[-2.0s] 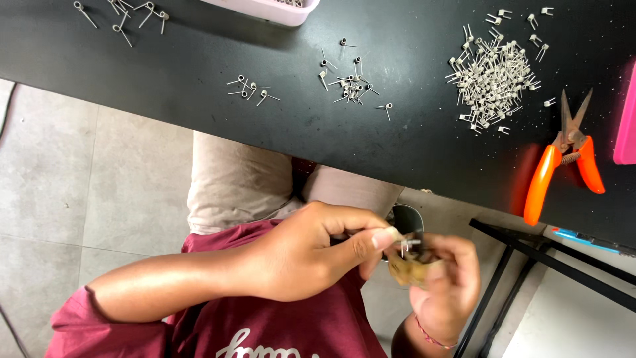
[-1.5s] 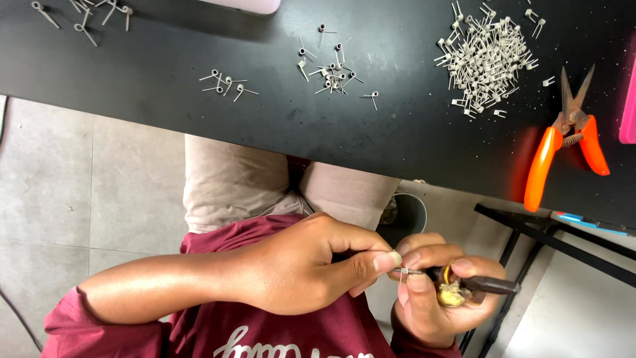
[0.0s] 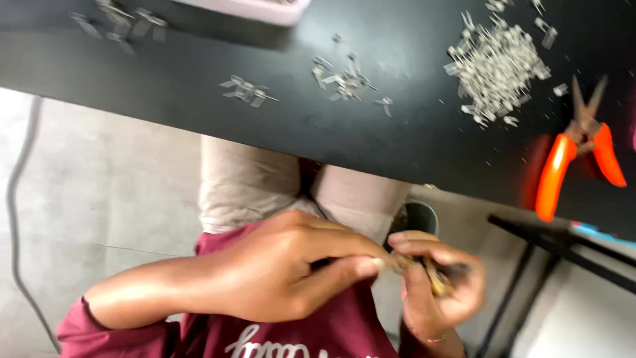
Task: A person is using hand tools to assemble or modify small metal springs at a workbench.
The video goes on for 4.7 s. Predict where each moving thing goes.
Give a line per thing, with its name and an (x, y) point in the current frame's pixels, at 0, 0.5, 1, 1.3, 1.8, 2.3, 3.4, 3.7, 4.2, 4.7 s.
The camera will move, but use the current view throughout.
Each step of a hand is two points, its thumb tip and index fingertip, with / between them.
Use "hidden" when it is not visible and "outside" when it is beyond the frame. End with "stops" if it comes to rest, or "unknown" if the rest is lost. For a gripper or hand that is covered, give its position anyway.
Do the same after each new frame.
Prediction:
pliers with yellow wrapped handles: (435, 273) (332, 234) (340, 268) stops
red and black screwdriver: (326, 264) (207, 185) (75, 99) (113, 47) (158, 115) (214, 144) (304, 188) (333, 214) (344, 227) (346, 254)
small metal torsion spring: (391, 265) (117, 41) hidden hidden hidden hidden hidden hidden hidden hidden
small metal torsion spring: hidden hidden hidden hidden hidden hidden (385, 138) (387, 230) (389, 243) (418, 256)
small bunch of metal torsion springs: (348, 87) (348, 87) (348, 87) (348, 87) (350, 83) (381, 116) (388, 124) stops
left hand: (372, 269)/(387, 265) (90, 61)/(109, 36) (135, 80)/(103, 43) (76, 42)/outside (180, 82)/(186, 63) (242, 119)/(254, 116) (324, 177)/(343, 174) (375, 232)/(386, 221) (377, 233)/(384, 228) (373, 257)/(382, 242)
right hand: (411, 257)/(438, 259) (339, 246)/(341, 216) (374, 230)/(369, 225) (379, 207)/(373, 206) (374, 97)/(358, 81) (425, 127)/(395, 113) (391, 138)/(387, 141) (398, 230)/(391, 225) (398, 240)/(392, 228) (422, 251)/(416, 247)

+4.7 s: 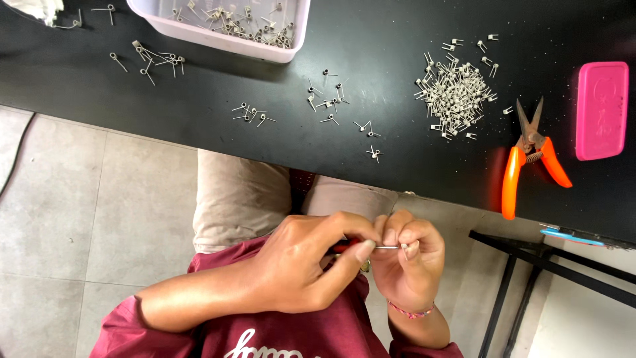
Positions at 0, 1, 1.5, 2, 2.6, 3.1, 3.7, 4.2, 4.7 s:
pliers with yellow wrapped handles: (364, 265) (338, 254) (398, 268) (407, 257) (405, 249) (399, 251) (399, 255) (398, 251) (403, 253)
red and black screwdriver: (343, 248) (329, 210) (337, 214) (342, 216) (342, 213) (350, 204) (337, 220) stops
small metal torsion spring: (403, 248) (381, 207) (390, 215) (390, 210) (389, 205) (376, 200) (386, 215) (388, 212) (391, 214)
left hand: (366, 247)/(372, 235) (369, 202)/(372, 217) (382, 214)/(384, 216) (381, 210)/(385, 208) (379, 207)/(386, 206) (355, 199)/(384, 194) (371, 216)/(384, 216) (372, 213)/(389, 213) (376, 208)/(387, 225)
right hand: (407, 246)/(402, 243) (328, 253)/(335, 244) (420, 274)/(411, 248) (414, 265)/(423, 255) (404, 258)/(418, 257) (400, 256)/(413, 252) (411, 264)/(420, 253) (405, 266)/(417, 255) (403, 267)/(421, 262)

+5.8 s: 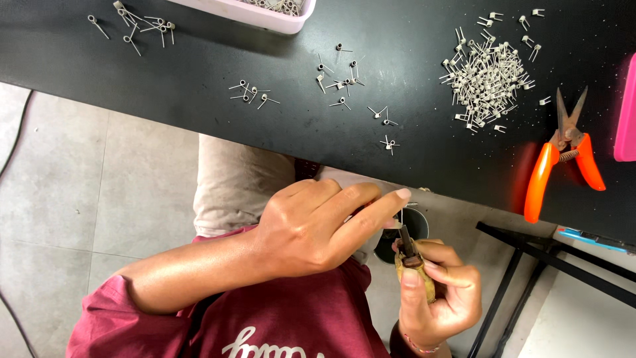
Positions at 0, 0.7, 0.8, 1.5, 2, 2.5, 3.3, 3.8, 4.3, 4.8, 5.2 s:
red and black screwdriver: (352, 215) (359, 222) (360, 222) (366, 221) (349, 222) (357, 213) (360, 219) (357, 214) hidden hidden hidden
small metal torsion spring: (402, 207) (395, 210) (398, 221) (402, 218) (399, 213) (395, 213) (398, 216) (397, 212) (396, 211) (400, 211) (400, 215)
left hand: (392, 213)/(402, 189) (377, 211)/(395, 203) (377, 209)/(400, 224) (377, 230)/(402, 209) (384, 222)/(393, 190) (367, 213)/(394, 202) (382, 229)/(401, 206) (381, 225)/(381, 197) (376, 213)/(396, 205) (396, 224)/(391, 205) (378, 209)/(396, 209)
right hand: (410, 273)/(432, 275) (408, 270)/(428, 275) (411, 267)/(432, 270) (414, 270)/(435, 270) (415, 259)/(432, 260) (409, 268)/(429, 265) (408, 269)/(427, 266) (407, 258)/(428, 259) (407, 261)/(427, 261) (410, 260)/(429, 262) (409, 265)/(430, 264)

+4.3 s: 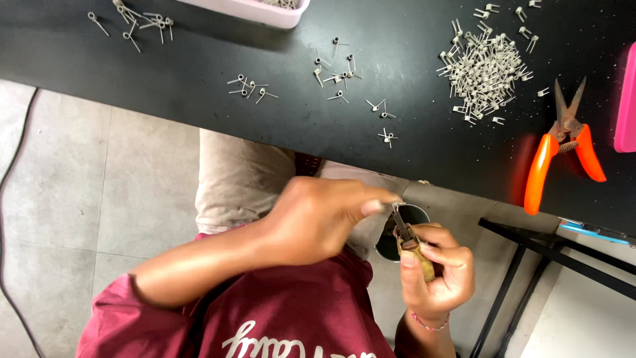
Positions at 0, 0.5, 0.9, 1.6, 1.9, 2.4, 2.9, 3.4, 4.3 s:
pliers with yellow wrapped handles: (411, 247) (412, 248) (412, 251) (415, 258) (416, 258) (419, 269) (421, 292) (401, 282) (418, 261)
red and black screwdriver: hidden hidden hidden (353, 204) (356, 205) (350, 225) (376, 272) (375, 267) (345, 237)
small metal torsion spring: (396, 205) (400, 205) (399, 209) (403, 211) (402, 211) (403, 241) (387, 280) (374, 269) (396, 239)
left hand: (375, 207)/(396, 199) (395, 218)/(390, 198) (378, 203)/(395, 203) (393, 207)/(393, 207) (392, 209)/(390, 207) (393, 244)/(397, 233) (381, 272)/(384, 266) (379, 257)/(375, 263) (377, 253)/(391, 225)
right hand: (407, 255)/(427, 255) (411, 254)/(430, 256) (410, 259)/(431, 258) (414, 264)/(433, 265) (414, 265)/(433, 264) (432, 275)/(441, 270) (423, 308)/(430, 285) (398, 297)/(419, 292) (424, 281)/(422, 261)

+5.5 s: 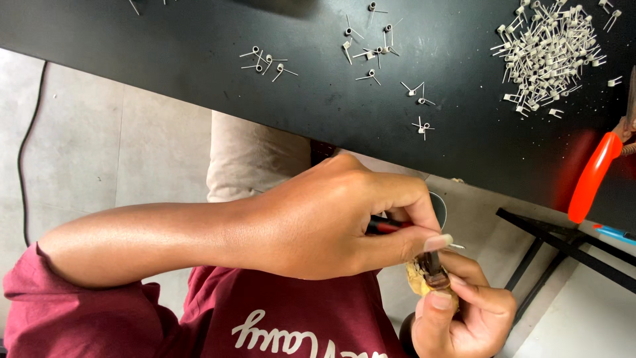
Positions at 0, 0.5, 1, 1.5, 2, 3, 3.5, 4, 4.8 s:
pliers with yellow wrapped handles: (431, 277) (430, 276) (439, 280) (424, 285) (459, 316) outside outside outside (455, 328)
red and black screwdriver: (386, 227) (389, 226) (391, 230) (382, 236) (348, 267) (367, 265) (388, 270) stops
small metal torsion spring: (437, 248) (434, 246) (443, 247) hidden hidden (404, 304) (413, 313) (414, 326) hidden
left hand: (438, 243)/(423, 244) (446, 239)/(432, 241) (448, 238)/(437, 245) (436, 252)/(419, 257) (369, 327)/(399, 302) (383, 336)/(408, 295) (416, 315)/(425, 308) (416, 313)/(423, 315) (416, 306)/(429, 306)
right hand: (441, 296)/(460, 290) (437, 291)/(453, 287) (441, 294)/(461, 291) (450, 298)/(451, 281) (497, 306)/(480, 276) (402, 309)/(445, 357) (412, 314)/outside (416, 331)/(444, 331) (386, 301)/(439, 306)

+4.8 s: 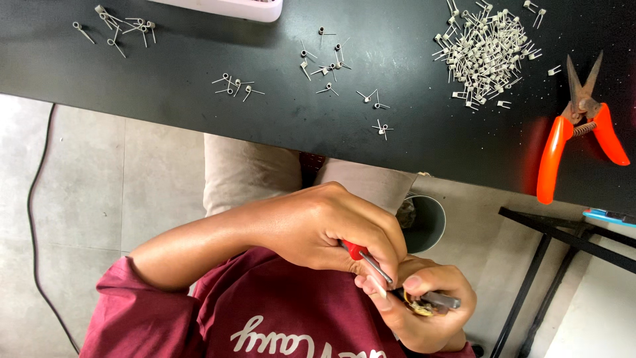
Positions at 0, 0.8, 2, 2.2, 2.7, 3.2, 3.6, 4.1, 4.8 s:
pliers with yellow wrapped handles: (425, 302) (376, 233) (386, 235) stops
red and black screwdriver: (355, 250) (350, 212) (445, 152) (442, 151) (434, 151) (439, 151) (434, 130) (429, 94) (328, 150)
orange-handled snips: (582, 122) (582, 122) (481, 200) (472, 202) (468, 204) (476, 204) (564, 212) (610, 129) (630, 120)
small metal torsion spring: hidden hidden (523, 165) (518, 166) (511, 167) (514, 169) (510, 144) hidden hidden
left hand: (377, 278)/(394, 281) (402, 219)/(404, 206) (508, 153)/(506, 169) (507, 153)/(498, 172) (502, 153)/(493, 171) (509, 155)/(496, 176) (504, 133)/(497, 141) (482, 92)/(508, 38) (370, 145)/(385, 125)
right hand: (367, 289)/(414, 286) (353, 231)/(364, 201) (471, 236)/(510, 196) (461, 237)/(494, 203) (458, 240)/(487, 205) (463, 240)/(491, 204) (536, 242)/(589, 209) (569, 136)/outside (392, 130)/(383, 119)

